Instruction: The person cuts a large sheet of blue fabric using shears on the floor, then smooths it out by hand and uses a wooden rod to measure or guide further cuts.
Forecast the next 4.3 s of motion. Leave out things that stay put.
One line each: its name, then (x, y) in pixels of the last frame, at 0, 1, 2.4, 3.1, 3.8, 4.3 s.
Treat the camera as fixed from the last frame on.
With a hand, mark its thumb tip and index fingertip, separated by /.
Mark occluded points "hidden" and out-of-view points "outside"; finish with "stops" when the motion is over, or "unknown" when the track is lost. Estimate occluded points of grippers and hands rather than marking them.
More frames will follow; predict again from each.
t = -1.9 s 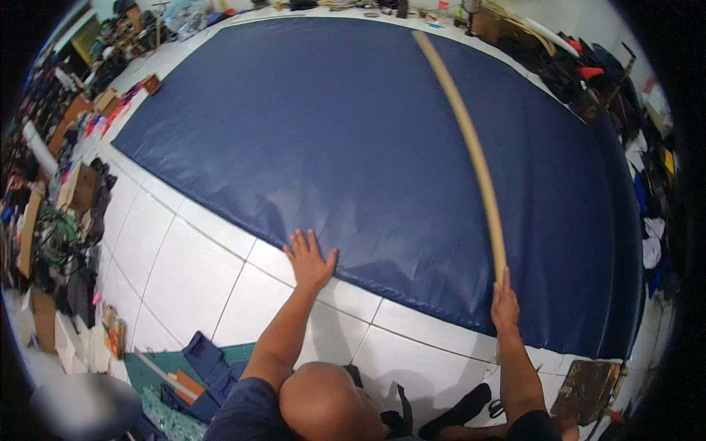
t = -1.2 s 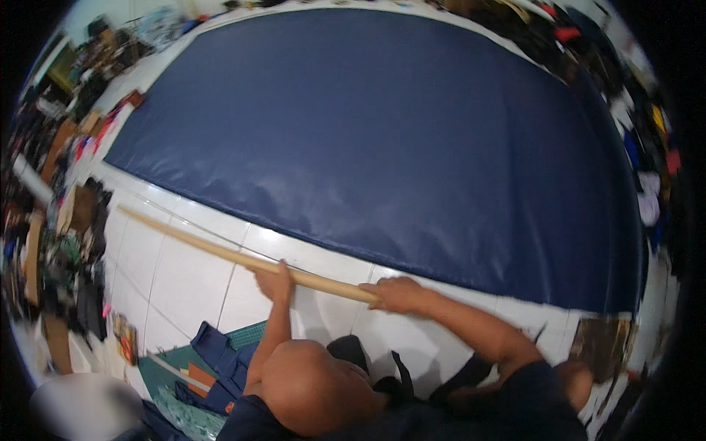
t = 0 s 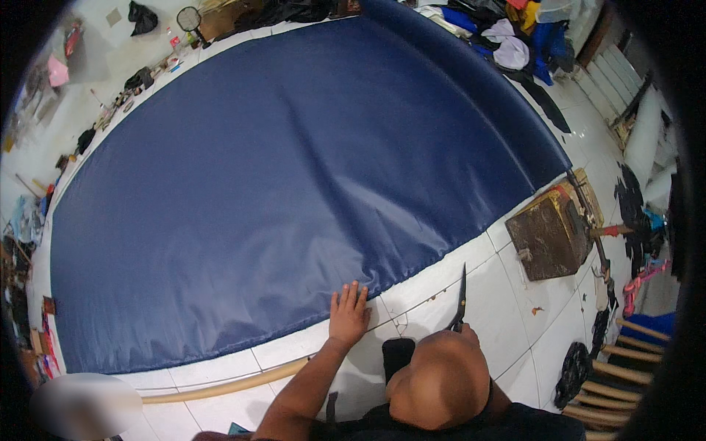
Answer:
large black shears: (461, 303) (401, 313) (382, 297) (366, 257) (346, 207) (324, 169)
large blue fabric sheet: (309, 187) (340, 215) (331, 209) (330, 196) stops
left hand: (366, 312)/(363, 289) (369, 300)/(369, 292) (364, 309)/(369, 293) (366, 316)/(368, 294) (369, 320)/(368, 295) (371, 327)/(370, 301)
right hand: (447, 337)/(461, 332) (426, 376)/(413, 351) (384, 325)/(396, 319) (360, 273)/(372, 288) (335, 221)/(351, 236) (314, 179)/(329, 200)

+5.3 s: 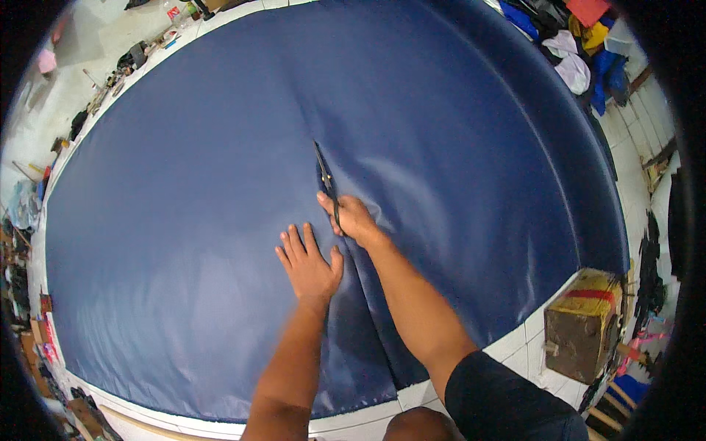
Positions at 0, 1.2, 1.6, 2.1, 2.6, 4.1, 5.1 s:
large black shears: (328, 183) (306, 124) (293, 81) (294, 74) (300, 95) (265, 10) (455, 180)
left hand: (333, 249)/(304, 226) (345, 274)/(313, 251) (350, 275)/(321, 258) (285, 154)/(272, 153) (276, 99)/(257, 91) (281, 109)/(261, 101) (281, 101)/(261, 93)
right hand: (319, 194)/(335, 222) (298, 133)/(311, 157) (288, 99)/(301, 121) (290, 97)/(300, 117) (290, 103)/(300, 118) (267, 30)/(275, 43) (432, 189)/(448, 180)

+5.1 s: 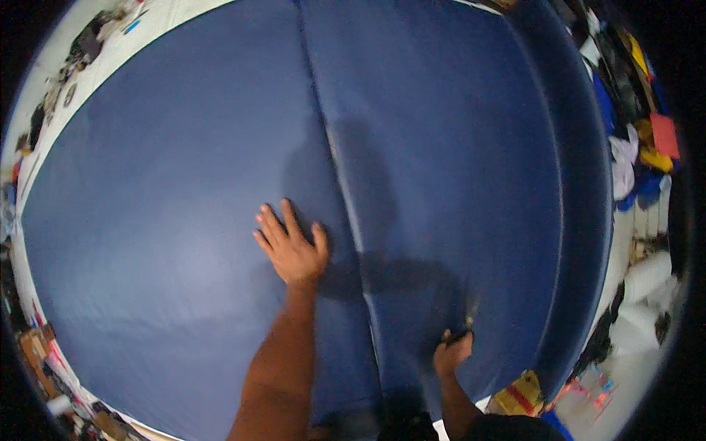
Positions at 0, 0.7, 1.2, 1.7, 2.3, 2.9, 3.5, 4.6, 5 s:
large black shears: (469, 318) (488, 353) (439, 427) (434, 434) stops
large blue fabric sheet: (419, 198) (419, 198) (419, 198) (419, 198) (493, 343) (522, 338) hidden hidden hidden
left hand: (315, 224)/(283, 202) (300, 405)/(295, 390) outside/(274, 440) outside outside outside outside unknown
right hand: (448, 333)/(463, 326) (457, 341)/(473, 335) (423, 419)/(430, 417) (415, 427)/(419, 423) (408, 403)/(416, 394) (498, 406)/(488, 400) outside unknown

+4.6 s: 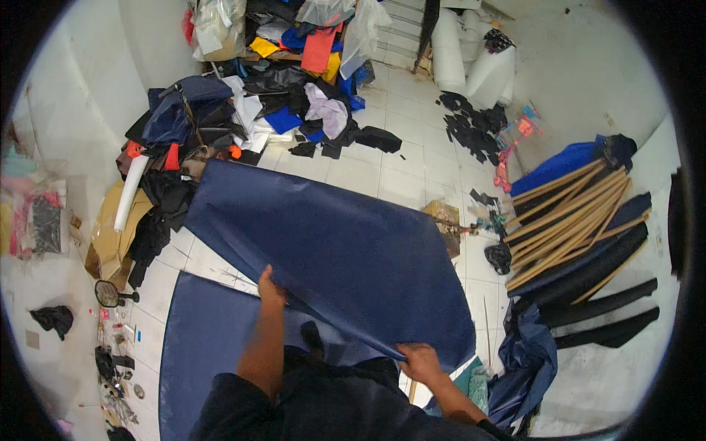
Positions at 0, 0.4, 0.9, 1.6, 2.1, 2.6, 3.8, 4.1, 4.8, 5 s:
large blue fabric sheet: (336, 259) (313, 303) (290, 350) (254, 431) outside outside outside outside outside outside
left hand: (274, 268)/(276, 265) (219, 349)/(216, 341) (181, 424)/(192, 420) outside outside unknown
right hand: (398, 361)/(395, 347) outside/(375, 436) outside outside outside outside unknown

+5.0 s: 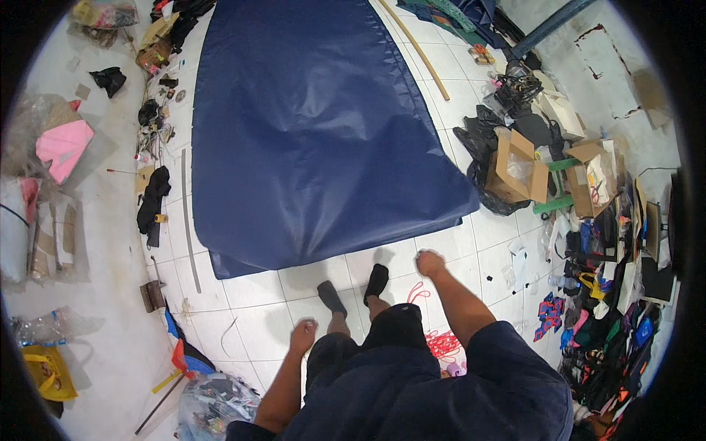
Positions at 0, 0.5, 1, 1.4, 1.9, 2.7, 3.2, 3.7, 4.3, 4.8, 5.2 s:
large blue fabric sheet: (314, 138) (314, 138) (314, 138) (323, 138) (322, 141) (320, 133) (339, 146) (350, 147) (350, 150) (353, 155) (352, 161)
rusty red metal can: (366, 234) (366, 234) (366, 234) (366, 234) (366, 234) (365, 235) (369, 269) stops
left hand: (318, 324)/(313, 321) (332, 374)/(333, 369) (300, 290)/(302, 290) (274, 251)/(282, 256) (287, 243)/(287, 243) (286, 240)/(289, 242) (287, 246)/(289, 248) (282, 250)/(286, 255) (292, 255)/(293, 261) (288, 257)/(290, 262) (287, 257)/(287, 263)
right hand: (417, 262)/(420, 260) (377, 367)/(385, 364) (397, 257)/(399, 232) (425, 212)/(425, 207) (405, 229)/(410, 221) (367, 242)/(369, 232) (368, 274)/(371, 265) (450, 205)/(457, 205) (453, 209)/(461, 212) (459, 212)/(463, 214) (461, 215)/(463, 214)

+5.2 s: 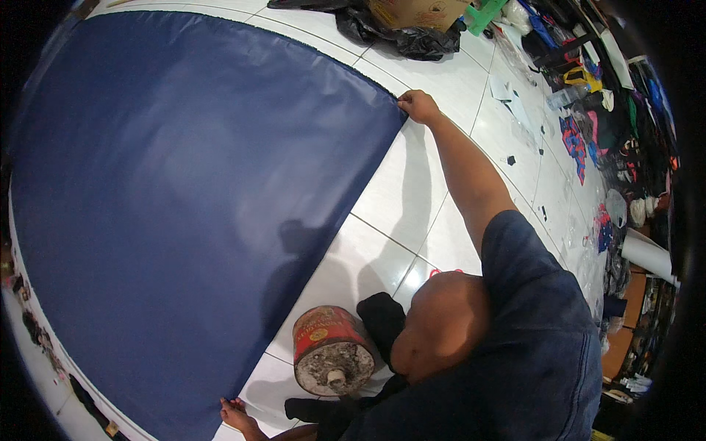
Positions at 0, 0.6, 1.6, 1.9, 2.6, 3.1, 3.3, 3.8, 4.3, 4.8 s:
large blue fabric sheet: (193, 182) (191, 175) (170, 304) (147, 308) (145, 304) (160, 180) stops
left hand: (219, 398)/(228, 403) (223, 400)/(231, 404) (229, 390)/(237, 393) (218, 394)/(227, 396) (208, 418)/(213, 418) (242, 385)/(227, 381) (242, 387)/(229, 382) (238, 395)/(219, 389) (238, 395)/(220, 389) (243, 389)/(223, 384)
right hand: (398, 105)/(400, 101) (400, 108)/(403, 106) (315, 273)/(295, 268) (323, 266)/(300, 260) (321, 262)/(301, 261) (311, 273)/(294, 267) (299, 261)/(287, 247) (366, 123)/(380, 100) (372, 121)/(384, 96) (360, 378)/(334, 375)

